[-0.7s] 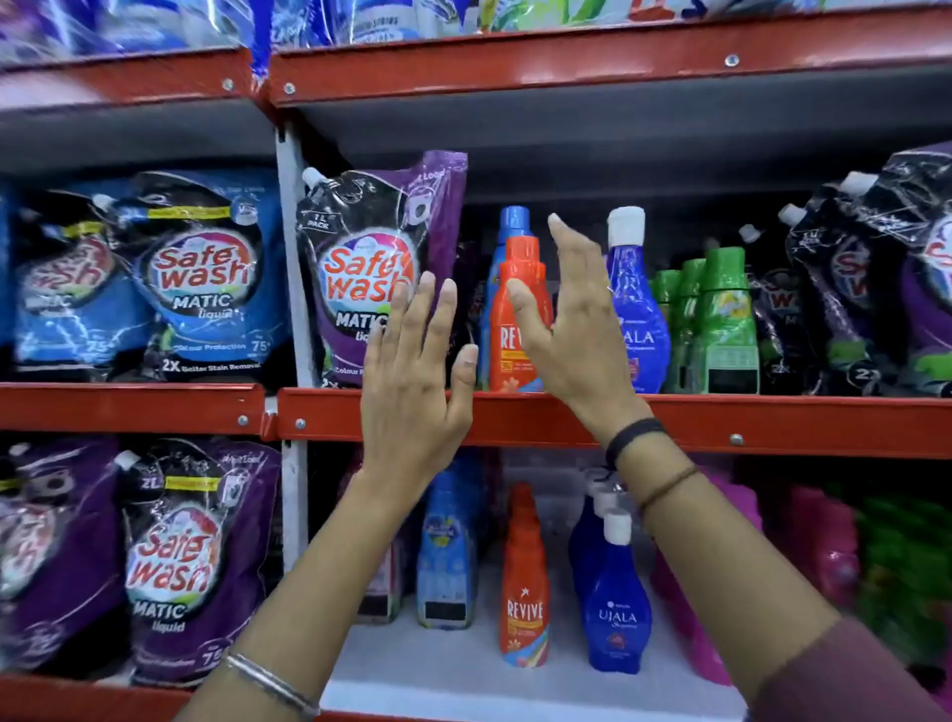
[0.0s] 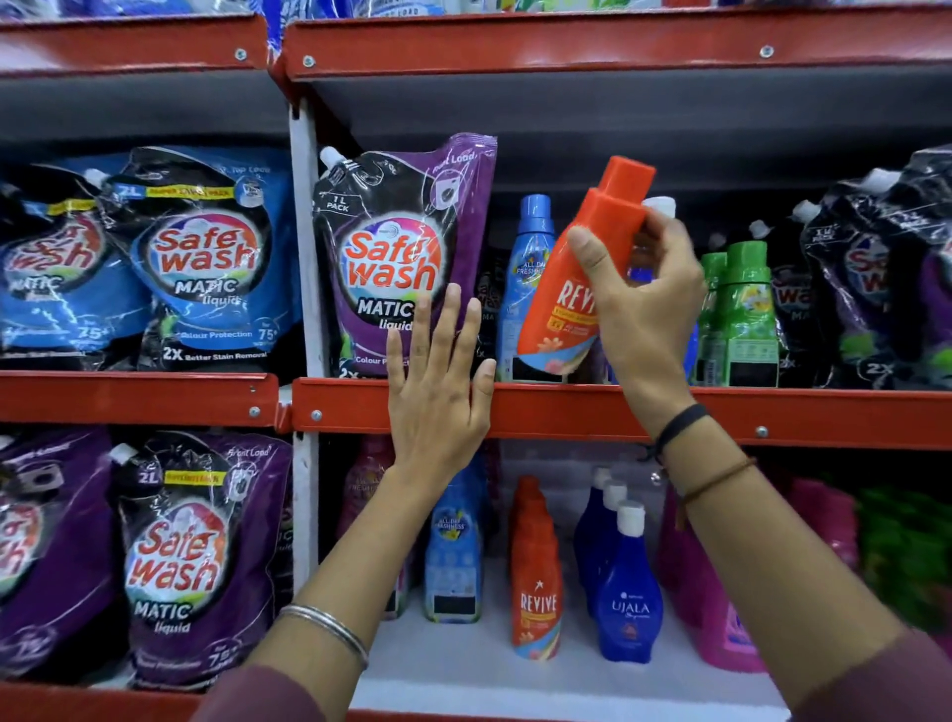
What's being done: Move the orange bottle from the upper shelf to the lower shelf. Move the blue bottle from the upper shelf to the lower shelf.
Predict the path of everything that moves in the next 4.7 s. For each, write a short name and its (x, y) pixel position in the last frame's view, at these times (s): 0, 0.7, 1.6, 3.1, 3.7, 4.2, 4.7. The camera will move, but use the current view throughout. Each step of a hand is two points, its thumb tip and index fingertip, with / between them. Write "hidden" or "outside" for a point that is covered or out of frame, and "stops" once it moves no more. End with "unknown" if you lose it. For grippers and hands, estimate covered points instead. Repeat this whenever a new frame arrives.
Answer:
orange Revive bottle: (585, 271) (567, 559) (541, 627) (548, 632) stops
blue Ujala bottle: (663, 290) (663, 290) (663, 290) (765, 421) (658, 613) (648, 623) (652, 623)
left hand: (484, 355)/(468, 296) (495, 365)/(486, 312) (493, 366)/(481, 310) (607, 381)/(582, 329) (605, 378)/(582, 327) (607, 379)/(582, 328) (659, 380)/(628, 324)
right hand: (580, 223)/(621, 212) (550, 525)/(577, 483) (544, 605)/(578, 562) (761, 412)/(764, 376) (653, 616)/(660, 577) (645, 630)/(649, 589) (875, 586)/(887, 572)

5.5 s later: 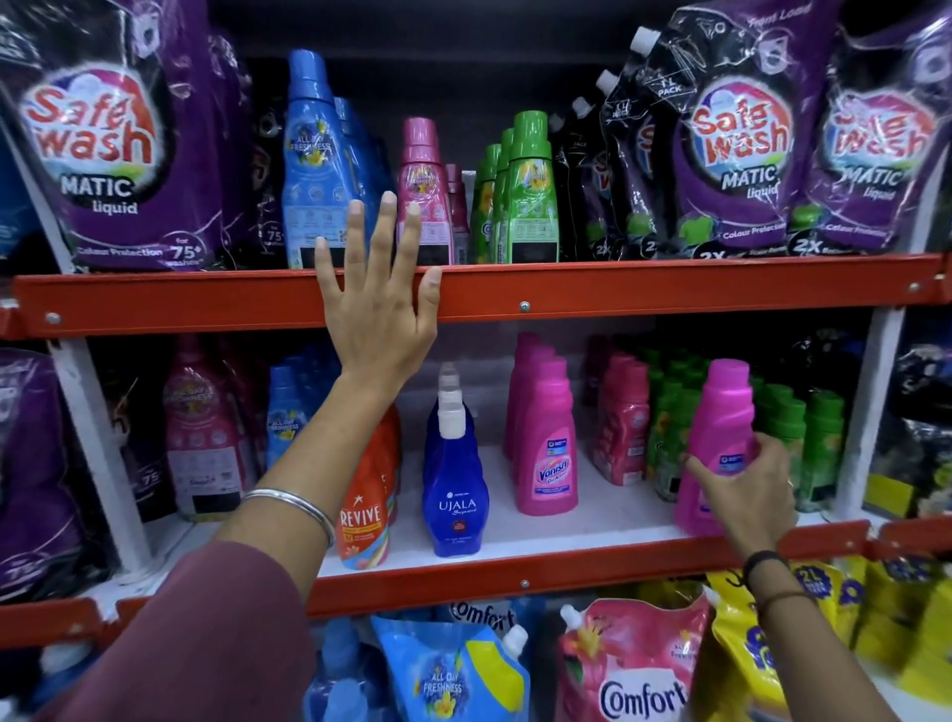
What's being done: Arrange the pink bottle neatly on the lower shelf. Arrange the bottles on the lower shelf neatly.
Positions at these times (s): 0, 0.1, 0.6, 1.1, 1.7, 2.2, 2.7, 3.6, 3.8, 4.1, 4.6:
pink Vanish bottle: (718, 448) (705, 437) (572, 442) (553, 454) (566, 458) stops
left hand: (433, 261)/(407, 205) (433, 261)/(407, 207) (432, 263)/(411, 208) (430, 263)/(413, 210) (539, 454)/(538, 419) (536, 465)/(542, 443) (535, 464)/(545, 443) (397, 481)/(428, 463) (403, 485)/(423, 463) (335, 520)/(336, 471) (298, 499)/(335, 473)
right hand: (685, 458)/(752, 441) (666, 446)/(738, 434) (540, 452)/(609, 436) (521, 464)/(591, 456) (623, 459)/(599, 449) (617, 465)/(589, 458) (619, 467)/(595, 453) (507, 476)/(478, 473) (499, 479)/(475, 483) (434, 510)/(417, 487) (406, 492)/(386, 488)

